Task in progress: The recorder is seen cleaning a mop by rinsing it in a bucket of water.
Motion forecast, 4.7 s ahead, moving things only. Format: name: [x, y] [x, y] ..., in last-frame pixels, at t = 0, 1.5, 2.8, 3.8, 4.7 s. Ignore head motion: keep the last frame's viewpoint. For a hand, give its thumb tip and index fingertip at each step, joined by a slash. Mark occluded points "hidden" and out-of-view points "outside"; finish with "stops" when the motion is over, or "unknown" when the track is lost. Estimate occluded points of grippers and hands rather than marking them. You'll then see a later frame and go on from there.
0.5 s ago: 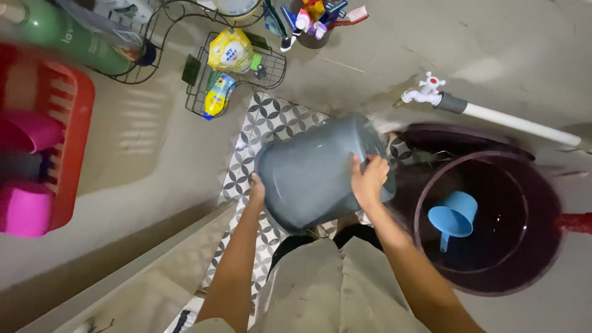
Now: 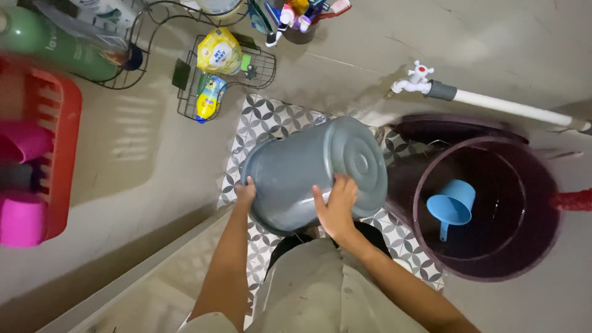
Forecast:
gray-blue plastic bucket: [313, 176] [267, 158] [271, 154] [277, 150] [186, 243]
white faucet handle with red dot: [421, 71] [400, 88] [373, 103] hidden hidden
left hand: [251, 173]/[242, 182] [291, 193]/[294, 176] [285, 210]/[287, 198] [232, 214]/[229, 206] outside
right hand: [316, 188]/[337, 173] [380, 83]/[391, 82] [307, 185]/[309, 187] [305, 176]/[308, 178] outside

